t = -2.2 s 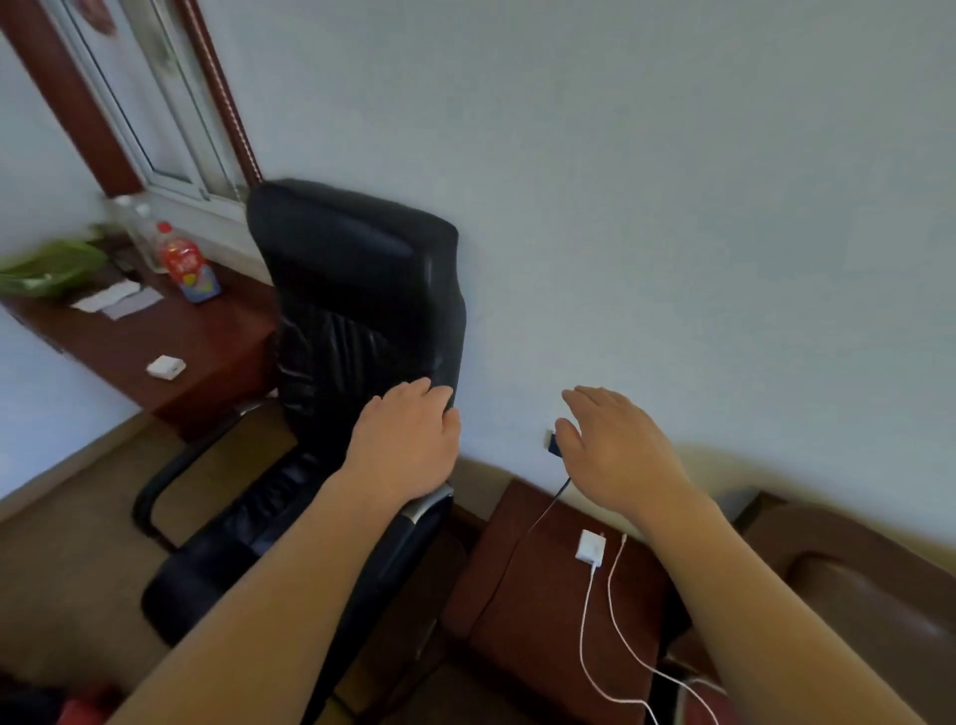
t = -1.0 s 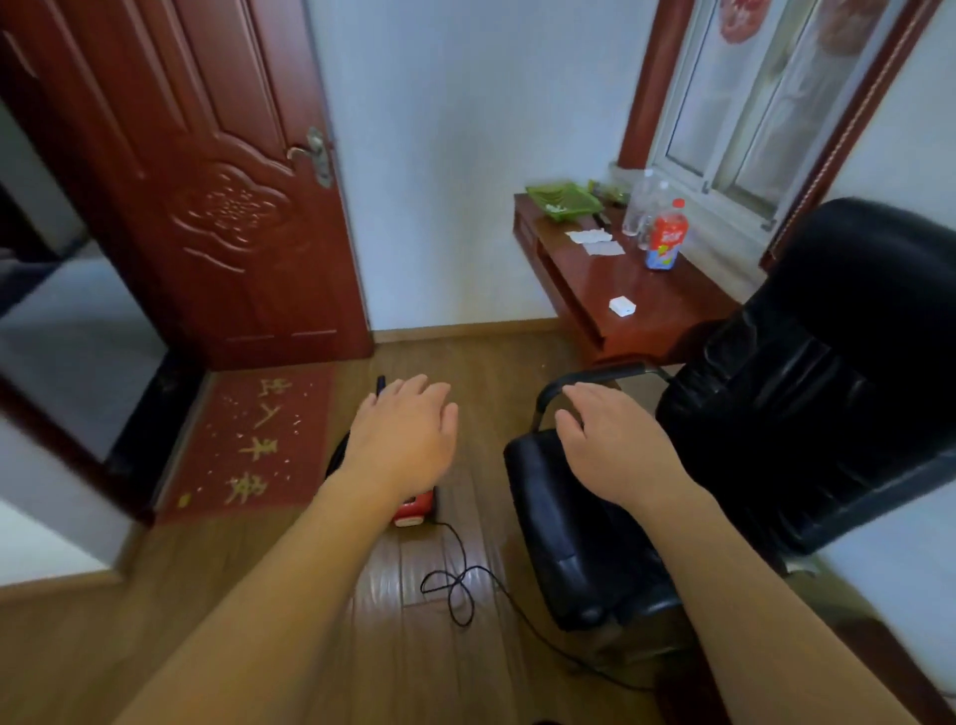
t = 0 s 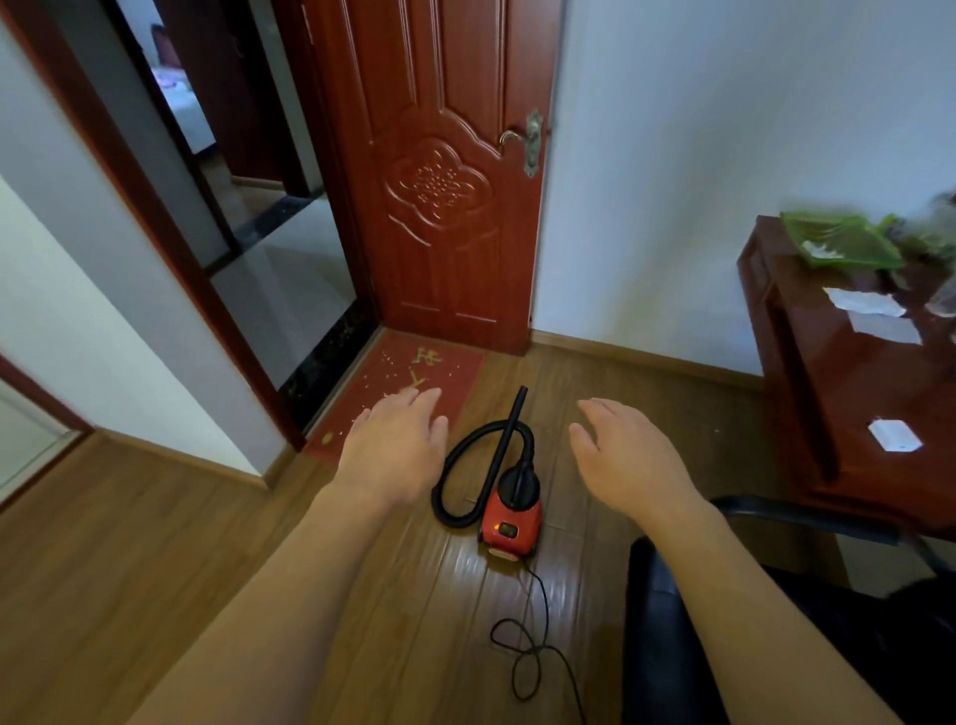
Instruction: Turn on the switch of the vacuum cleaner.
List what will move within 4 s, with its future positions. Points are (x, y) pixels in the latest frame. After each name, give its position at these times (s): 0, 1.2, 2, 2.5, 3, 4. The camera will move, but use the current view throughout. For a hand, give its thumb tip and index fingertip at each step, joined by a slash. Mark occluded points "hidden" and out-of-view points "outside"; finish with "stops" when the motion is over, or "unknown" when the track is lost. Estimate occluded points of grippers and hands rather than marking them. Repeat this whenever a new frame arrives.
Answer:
left hand: (442, 412)/(434, 384) (399, 322)/(406, 313) (471, 333)/(471, 330) (477, 398)/(478, 397) (486, 454)/(489, 447) (491, 488)/(482, 480)
right hand: (576, 419)/(579, 402) (475, 342)/(487, 354) (526, 352)/(533, 362) (509, 424)/(515, 434) (510, 480)/(522, 484) (511, 516)/(526, 507)

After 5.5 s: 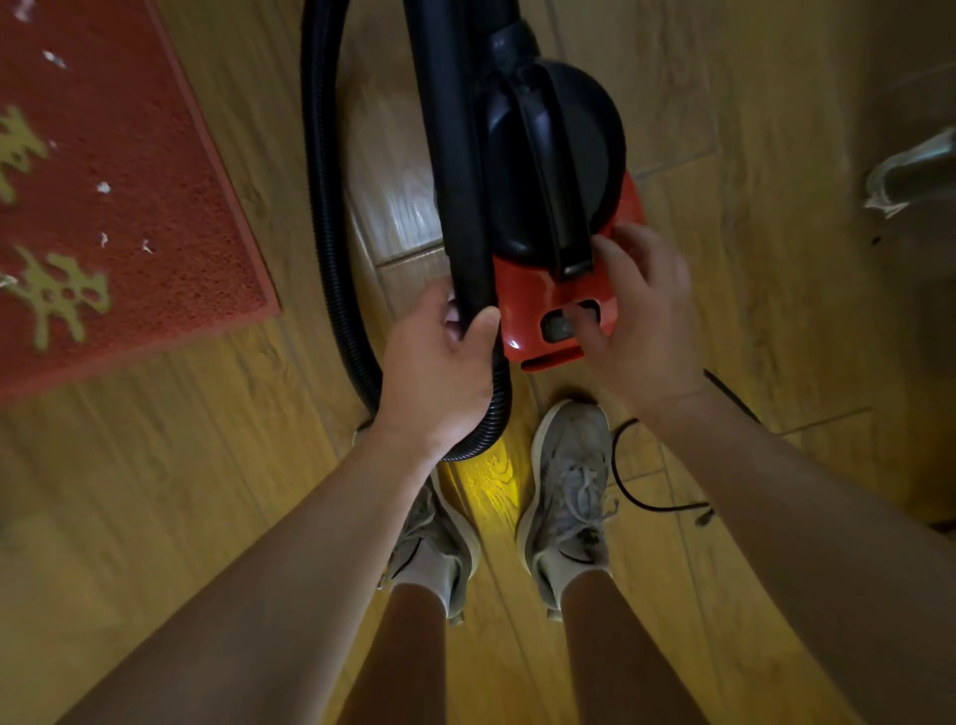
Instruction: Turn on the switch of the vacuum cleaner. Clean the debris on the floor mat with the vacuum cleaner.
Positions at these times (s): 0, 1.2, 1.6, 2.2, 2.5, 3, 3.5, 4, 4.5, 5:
black vacuum cleaner wand with hose: (453, 149) (381, 170) (389, 157) (289, 63) (219, 33) (52, 99) outside outside outside outside
left hand: (487, 309)/(494, 284) (477, 325)/(484, 310) (482, 329)/(491, 310) (470, 321)/(486, 302) (454, 343)/(468, 318) (412, 382)/(411, 350) outside outside outside (3, 270)/(22, 279)
right hand: (578, 309)/(600, 243) (594, 321)/(597, 252) (585, 320)/(599, 237) (561, 263)/(609, 143) (365, 178)/(428, 47) (160, 169)/(182, 153) (79, 291)/(97, 276) (17, 394)/(52, 368) outside (6, 341)/outside

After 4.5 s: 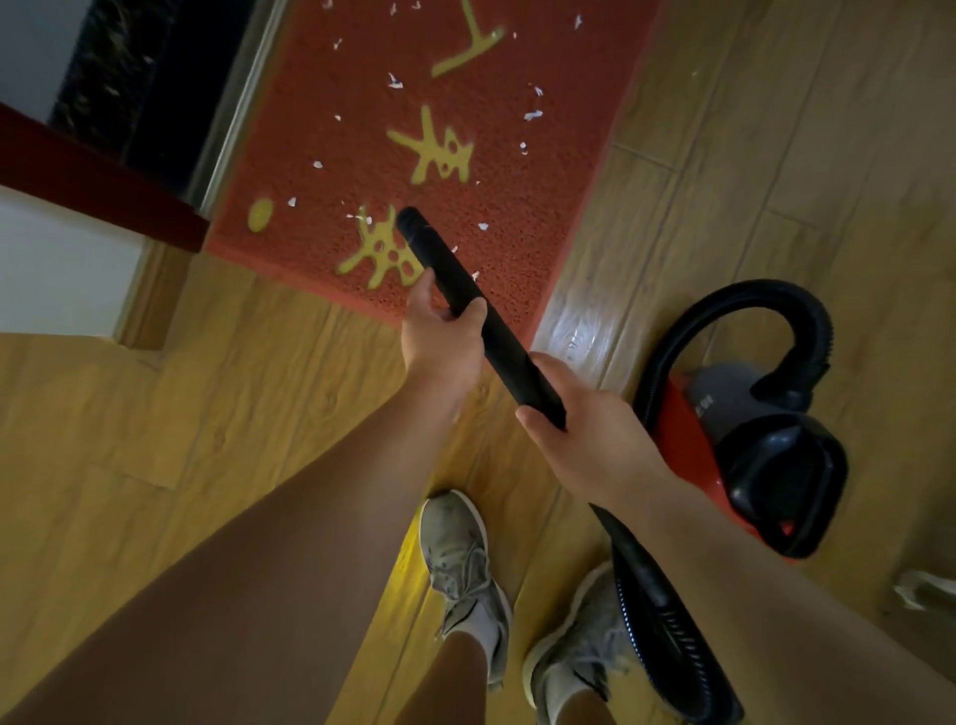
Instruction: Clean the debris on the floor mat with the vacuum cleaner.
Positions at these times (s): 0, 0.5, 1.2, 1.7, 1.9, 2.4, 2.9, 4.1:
black vacuum cleaner wand with hose: (508, 359) (511, 337) (541, 342) (532, 343) (519, 328) (527, 300) (513, 293) (442, 297)
left hand: (478, 302)/(431, 269) (497, 293)/(458, 278) (522, 317)/(494, 303) (510, 311)/(485, 297) (497, 295)/(472, 283) (510, 272)/(490, 257) (496, 265)/(473, 249) (423, 277)/(405, 268)
right hand: (521, 402)/(526, 347) (527, 364)/(522, 321) (564, 352)/(553, 332) (548, 348)/(539, 325) (534, 331)/(523, 308) (543, 312)/(532, 291) (527, 300)/(516, 269) (447, 299)/(438, 274)

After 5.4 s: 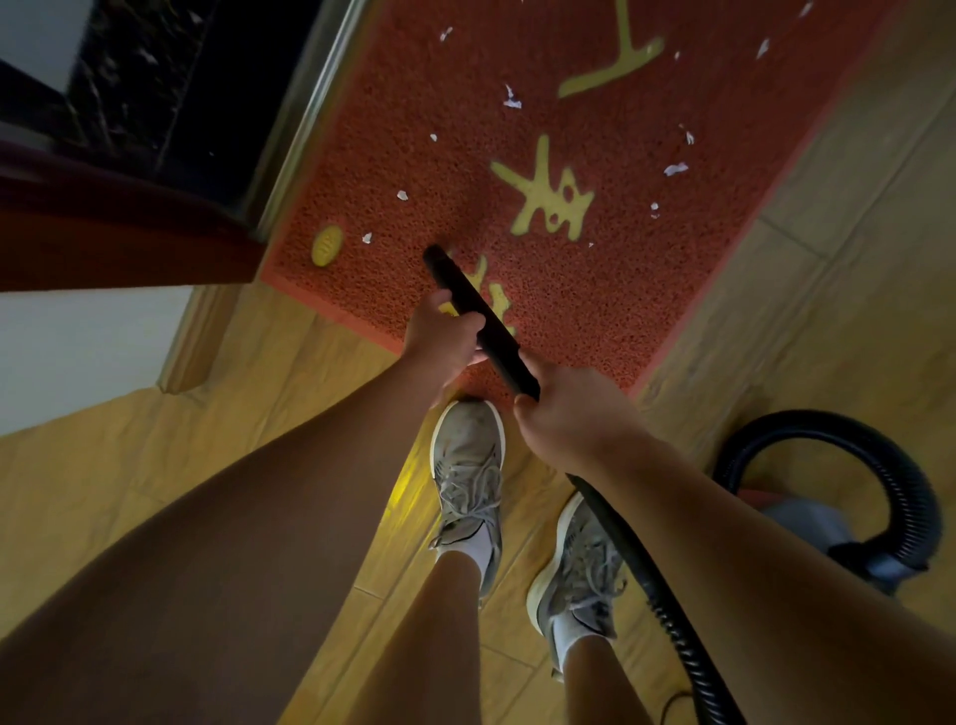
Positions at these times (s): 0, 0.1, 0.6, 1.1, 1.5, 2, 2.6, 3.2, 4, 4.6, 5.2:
black vacuum cleaner wand with hose: (508, 362) (504, 358) (494, 352) (461, 331) (482, 309) (510, 277) (516, 241) (575, 296) (640, 349) (693, 351) (733, 331)
left hand: (478, 322)/(454, 296) (474, 318)/(453, 294) (463, 316)/(441, 292) (428, 296)/(405, 274) (452, 272)/(429, 246) (486, 243)/(453, 211) (496, 208)/(469, 175) (558, 260)/(530, 227) (626, 315)/(602, 277) (685, 313)/(662, 272) (728, 293)/(707, 251)
right hand: (520, 388)/(515, 336) (515, 384)/(510, 331) (506, 374)/(499, 319) (471, 350)/(463, 295) (493, 334)/(488, 276) (525, 296)/(515, 244) (527, 258)/(521, 213) (598, 313)/(583, 274) (670, 382)/(651, 332) (721, 376)/(707, 337) (766, 356)/(752, 322)

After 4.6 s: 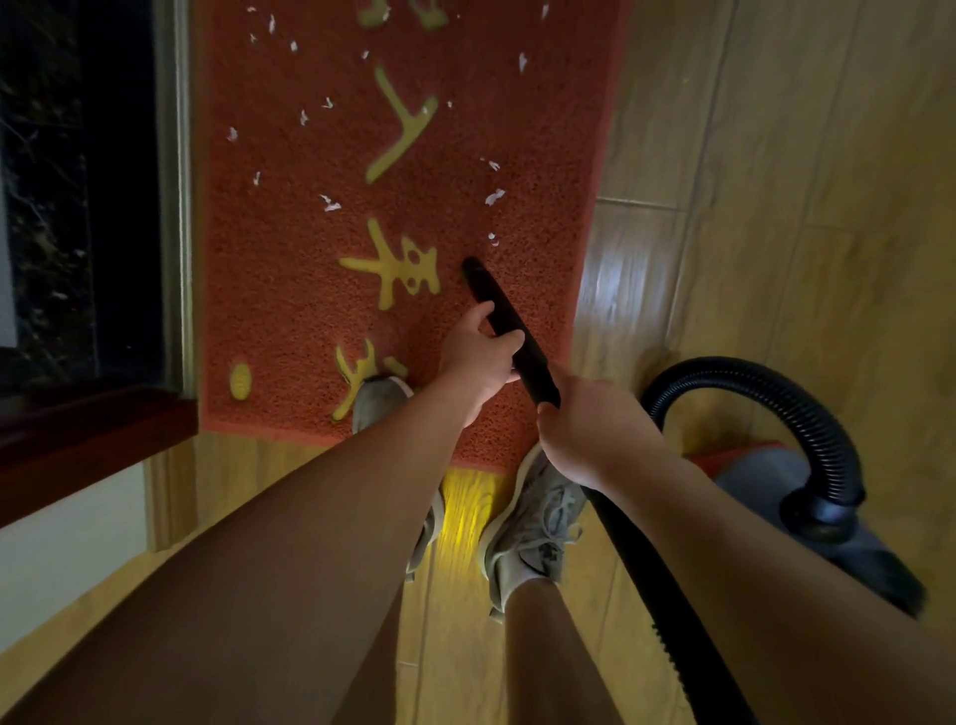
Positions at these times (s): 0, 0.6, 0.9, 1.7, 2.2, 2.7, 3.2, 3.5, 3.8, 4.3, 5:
black vacuum cleaner wand with hose: (535, 371) (562, 340) (555, 318) (543, 288) (537, 275) (526, 265) (497, 270) (458, 277) (438, 280) (398, 284) (373, 260)
left hand: (521, 337)/(498, 303) (551, 304)/(527, 269) (544, 284)/(522, 249) (533, 255)/(514, 221) (525, 241)/(507, 208) (516, 231)/(499, 199) (484, 236)/(466, 207) (444, 244)/(427, 217) (425, 250)/(408, 227) (383, 256)/(374, 227) (355, 238)/(342, 212)
right hand: (544, 395)/(536, 357) (576, 362)/(569, 328) (567, 341)/(564, 304) (554, 305)/(549, 271) (545, 292)/(543, 257) (533, 284)/(530, 252) (503, 286)/(497, 243) (463, 290)/(452, 245) (435, 296)/(430, 244) (398, 300)/(393, 260) (380, 275)/(373, 234)

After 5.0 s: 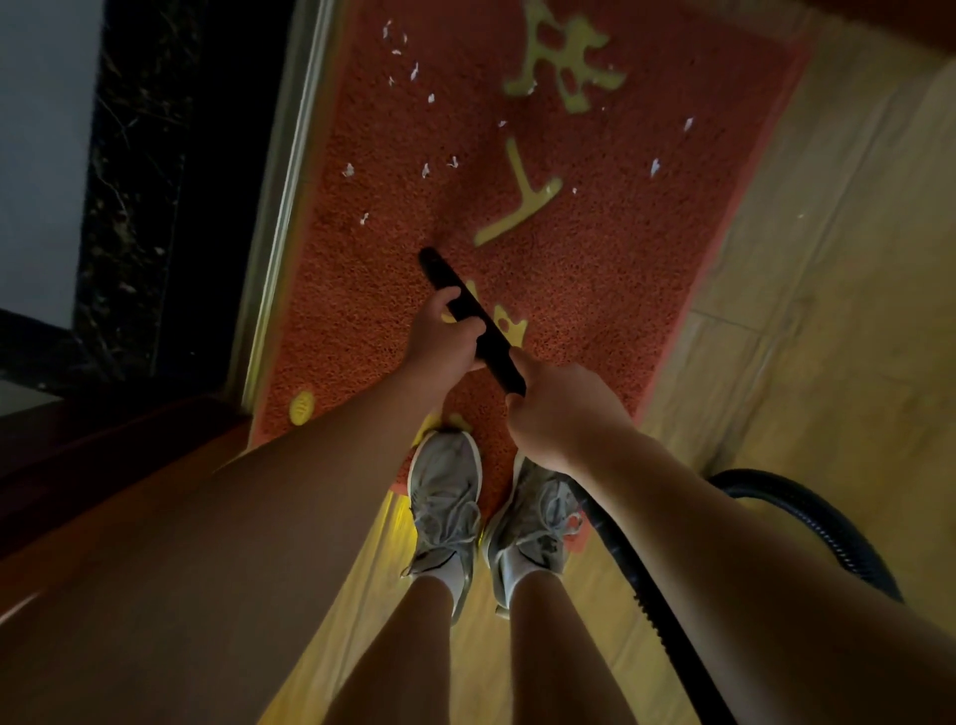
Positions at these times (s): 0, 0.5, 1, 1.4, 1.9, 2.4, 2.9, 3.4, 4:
black vacuum cleaner wand with hose: (497, 357) (472, 324) (436, 302) (423, 290) (414, 255) (428, 247) (434, 254) (407, 255) (406, 249)
left hand: (479, 327)/(463, 291) (450, 295)/(430, 261) (416, 280)/(395, 248) (403, 269)/(383, 237) (392, 232)/(373, 201) (406, 222)/(390, 189) (411, 230)/(395, 199) (385, 232)/(368, 205) (384, 226)/(366, 196)
right hand: (517, 389)/(507, 337) (489, 354)/(475, 300) (447, 329)/(436, 286) (430, 316)/(421, 268) (415, 277)/(410, 222) (432, 269)/(430, 211) (440, 271)/(435, 230) (405, 270)/(404, 224) (405, 267)/(403, 214)

